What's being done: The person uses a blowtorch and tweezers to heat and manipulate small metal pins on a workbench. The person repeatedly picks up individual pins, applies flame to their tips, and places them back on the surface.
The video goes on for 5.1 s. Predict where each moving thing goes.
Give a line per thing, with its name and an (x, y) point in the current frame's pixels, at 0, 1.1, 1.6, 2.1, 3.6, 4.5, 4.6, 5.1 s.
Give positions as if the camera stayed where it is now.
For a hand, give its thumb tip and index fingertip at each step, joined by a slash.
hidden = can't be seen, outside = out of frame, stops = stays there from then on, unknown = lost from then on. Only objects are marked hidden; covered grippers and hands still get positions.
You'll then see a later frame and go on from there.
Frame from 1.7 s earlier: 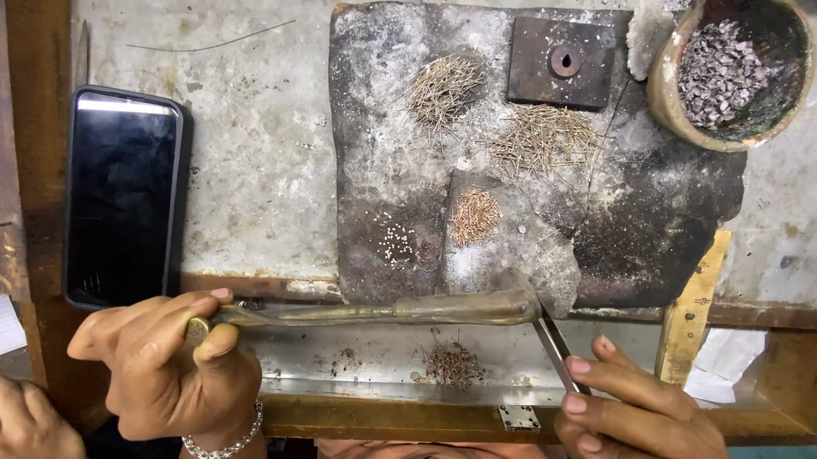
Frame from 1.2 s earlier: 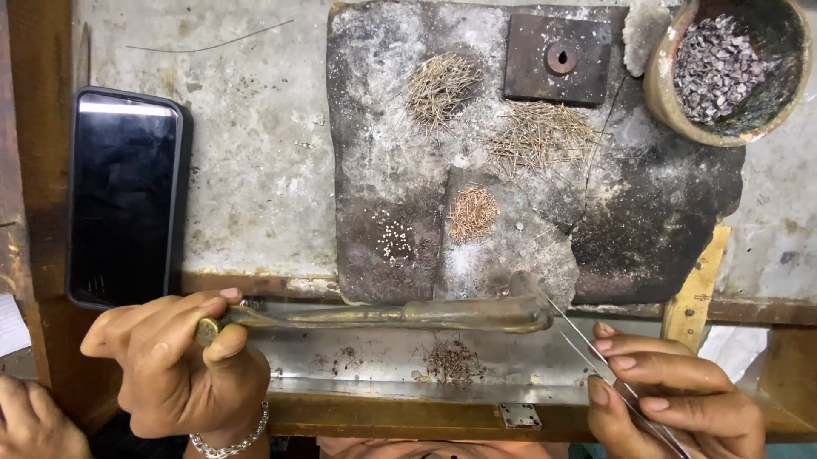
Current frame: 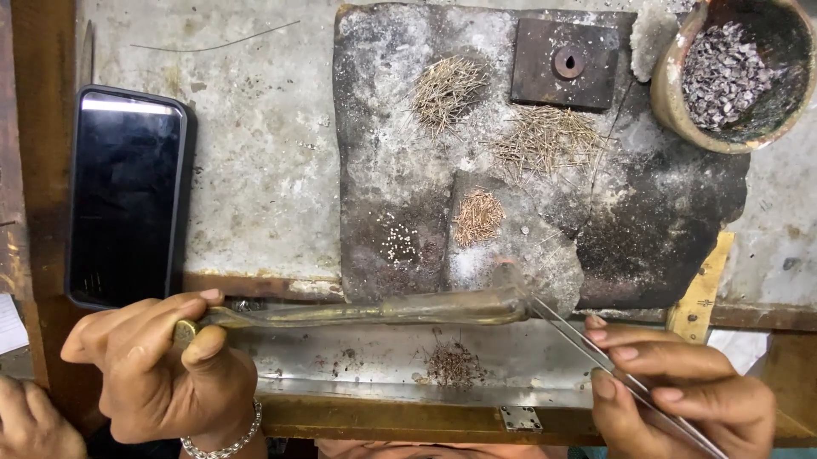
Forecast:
brass blowtorch: (363, 312) (314, 323) (308, 316) (317, 311) (346, 317) (361, 322) stops
steel tweezers: (625, 379) (630, 358) (609, 352) (688, 342) (629, 356) (615, 369) stops
left hand: (209, 336)/(195, 314) (137, 360)/(132, 342) (131, 355)/(137, 330) (147, 350)/(147, 321) (189, 339)/(182, 315) (198, 340)/(190, 311) stops
right hand: (603, 387)/(665, 394) (610, 365)/(671, 383) (580, 353)/(632, 380) (665, 325)/(711, 334) (619, 360)/(654, 372) (630, 406)/(641, 389) (626, 403)/(640, 387) (635, 407)/(641, 389)

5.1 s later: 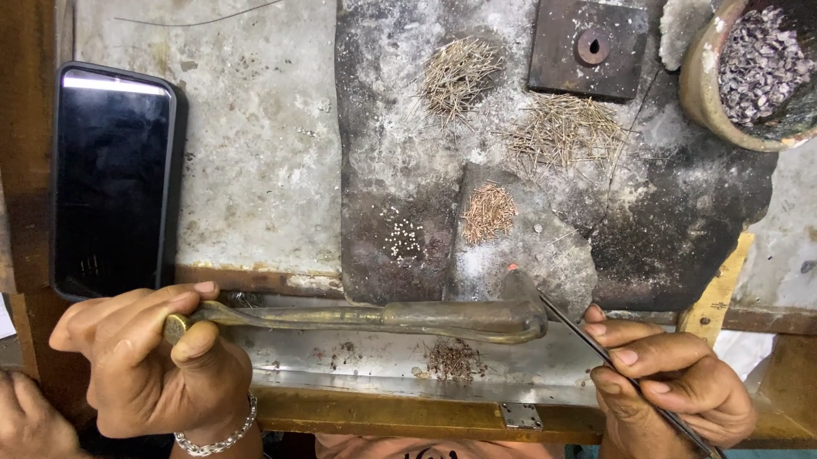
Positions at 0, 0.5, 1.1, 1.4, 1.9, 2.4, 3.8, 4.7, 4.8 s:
brass blowtorch: (368, 317) (366, 319) (367, 318) (346, 315) (334, 314) (326, 309) (372, 330) (368, 336) (370, 338)
steel tweezers: (627, 374) (626, 376) (626, 376) (619, 370) (618, 368) (682, 351) (659, 376) (652, 375) (652, 376)
left hand: (193, 340)/(188, 305) (195, 336)/(188, 304) (197, 335)/(189, 303) (172, 340)/(161, 313) (156, 342)/(152, 314) (151, 343)/(148, 314) (202, 346)/(195, 314) stops
right hand: (645, 413)/(653, 396) (657, 414)/(655, 397) (649, 414)/(656, 399) (657, 414)/(658, 401) (660, 409)/(657, 402) (682, 360)/(719, 361) (653, 384)/(691, 398) (643, 392)/(681, 394) (639, 391)/(682, 397)

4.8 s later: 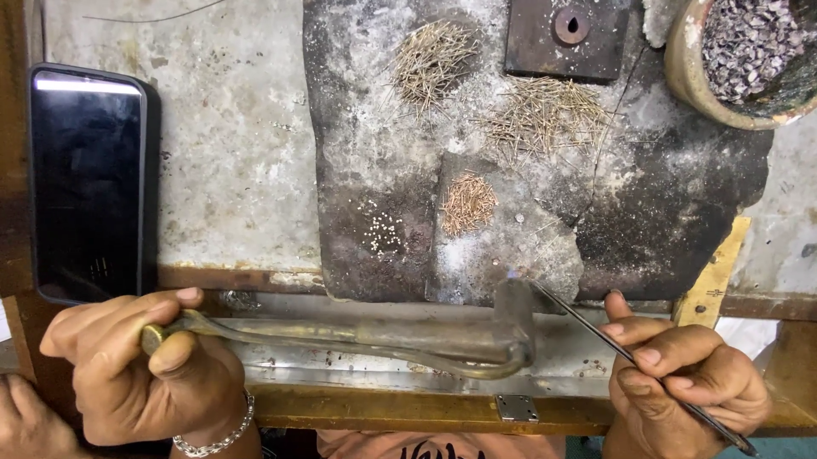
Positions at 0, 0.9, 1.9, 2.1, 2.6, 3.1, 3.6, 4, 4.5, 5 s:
brass blowtorch: (352, 334) (370, 333) (373, 332) (373, 334) (374, 333) (345, 327) (338, 327) (340, 323) (327, 317) (307, 301)
steel tweezers: (643, 366) (639, 371) (639, 375) (640, 376) (641, 376) (638, 372) (630, 370) (625, 375) (622, 370) (741, 303)
left hand: (172, 351)/(169, 315) (189, 346)/(186, 308) (193, 345)/(186, 308) (188, 344)/(183, 308) (190, 344)/(186, 307) (159, 346)/(155, 316) (149, 349)/(142, 319) (154, 346)/(142, 322) (149, 348)/(138, 323) (126, 338)/(128, 317)
right hand: (631, 381)/(673, 387) (631, 383)/(666, 391) (676, 400)/(669, 390) (645, 400)/(670, 391) (669, 401)/(671, 393) (624, 391)/(667, 394) (630, 389)/(677, 396) (620, 386)/(663, 398) (614, 385)/(661, 395) (748, 308)/(779, 306)

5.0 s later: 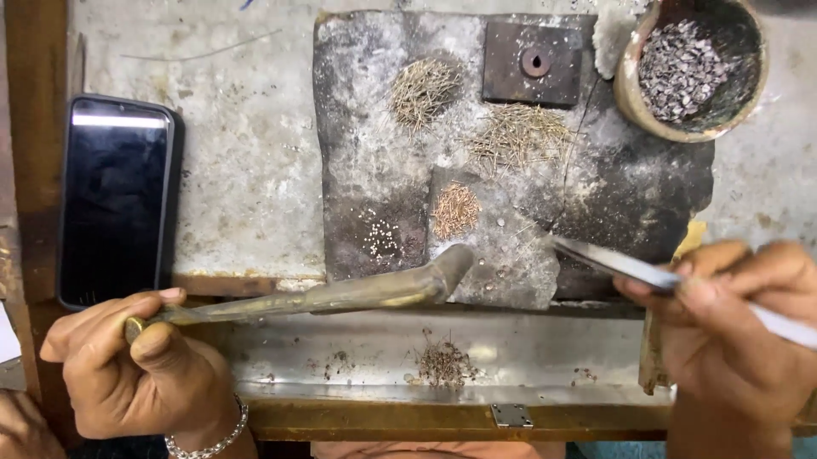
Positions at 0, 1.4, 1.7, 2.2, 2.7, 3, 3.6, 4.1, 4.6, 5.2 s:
brass blowtorch: (310, 301) (308, 307) (309, 305) (308, 305) (307, 305) (322, 307) (342, 307) (349, 314) stops
steel tweezers: (692, 289) (677, 302) (674, 303) (684, 294) (677, 318) (658, 328) (625, 318) (616, 327) stops
left hand: (151, 327)/(148, 313) (152, 336)/(143, 320) (155, 334)/(150, 316) (151, 334)/(147, 317) (155, 336)/(149, 315) (167, 333)/(161, 314) (187, 328)/(177, 307) (191, 327)/(185, 304) (178, 329)/(179, 305) (186, 325)/(182, 306)
right hand: (699, 293)/(722, 289) (657, 289)/(701, 302) (657, 295)/(698, 303) (668, 295)/(729, 299) (652, 311)/(727, 333) (626, 323)/(689, 339) (609, 320)/(659, 327) (607, 333)/(650, 338) (600, 335)/(643, 340) (601, 335)/(641, 340)

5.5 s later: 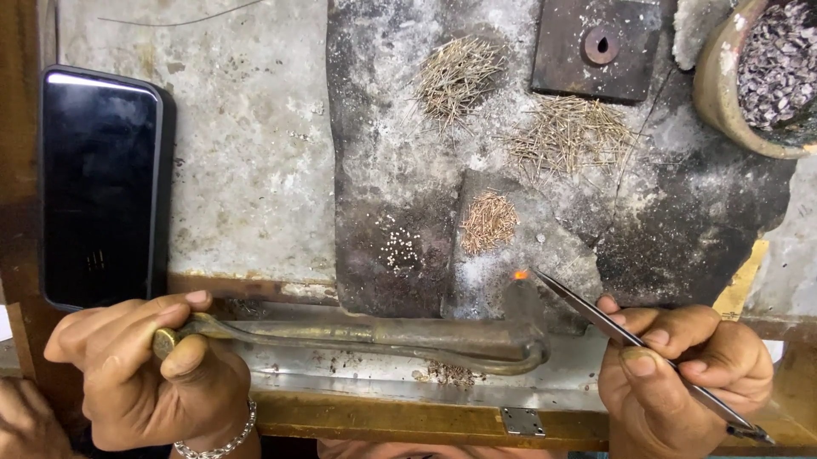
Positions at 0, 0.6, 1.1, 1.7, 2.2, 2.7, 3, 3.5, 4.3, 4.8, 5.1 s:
brass blowtorch: (364, 334) (355, 336) (330, 332) (320, 313) (320, 315) (322, 309) (318, 316) (355, 331) (381, 337) (379, 343) (386, 343)
steel tweezers: (652, 357) (649, 358) (650, 355) (576, 428) (730, 331) (789, 270) (788, 289) (683, 359) (678, 353) stops
left hand: (178, 345)/(176, 316) (169, 353)/(170, 320) (148, 358)/(146, 323) (149, 350)/(144, 315) (148, 352)/(141, 322) (160, 354)/(152, 328) (148, 365)/(147, 329) (182, 362)/(176, 328) (209, 359)/(197, 320) (194, 365)/(188, 327) (201, 365)/(196, 322)
right hand: (634, 360)/(687, 376) (634, 361)/(687, 374) (636, 359)/(687, 376) (541, 416)/(578, 437) (744, 340)/(784, 338) (735, 291)/(778, 327) (702, 288)/(804, 290) (684, 369)/(728, 371) (673, 363)/(719, 371) (683, 373)/(717, 373) (681, 368)/(718, 372)

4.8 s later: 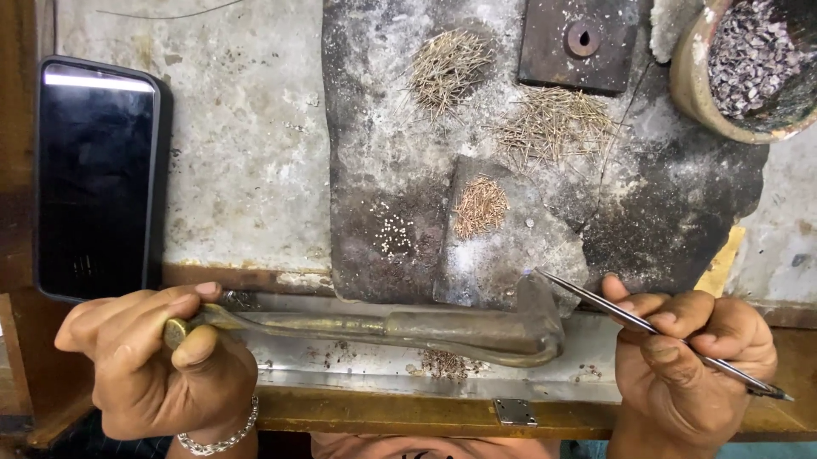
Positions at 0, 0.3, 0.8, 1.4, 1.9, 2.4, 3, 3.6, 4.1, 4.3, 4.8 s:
brass blowtorch: (375, 326) (382, 326) (380, 326) (379, 327) (351, 322) (325, 315) (321, 315) (321, 310) (339, 322) (353, 334) (357, 339)
steel tweezers: (663, 334) (662, 334) (662, 334) (663, 332) (663, 334) (676, 378) (707, 409) (706, 245) (673, 341) (647, 349) (637, 358)
left hand: (195, 343)/(188, 311) (203, 343)/(196, 306) (202, 343)/(196, 309) (199, 345)/(190, 307) (172, 342)/(167, 310) (145, 342)/(140, 304) (144, 344)/(137, 308) (146, 348)/(139, 317) (163, 346)/(156, 309) (180, 348)/(174, 311) (183, 353)/(175, 314)
right hand: (667, 353)/(699, 350) (666, 348)/(699, 349) (663, 348)/(697, 349) (666, 347)/(699, 351) (668, 349)/(702, 350) (737, 379)/(715, 397) (799, 421)/(752, 406) (708, 229)/(747, 258) (677, 356)/(712, 351) (657, 357)/(686, 365) (639, 365)/(672, 374)

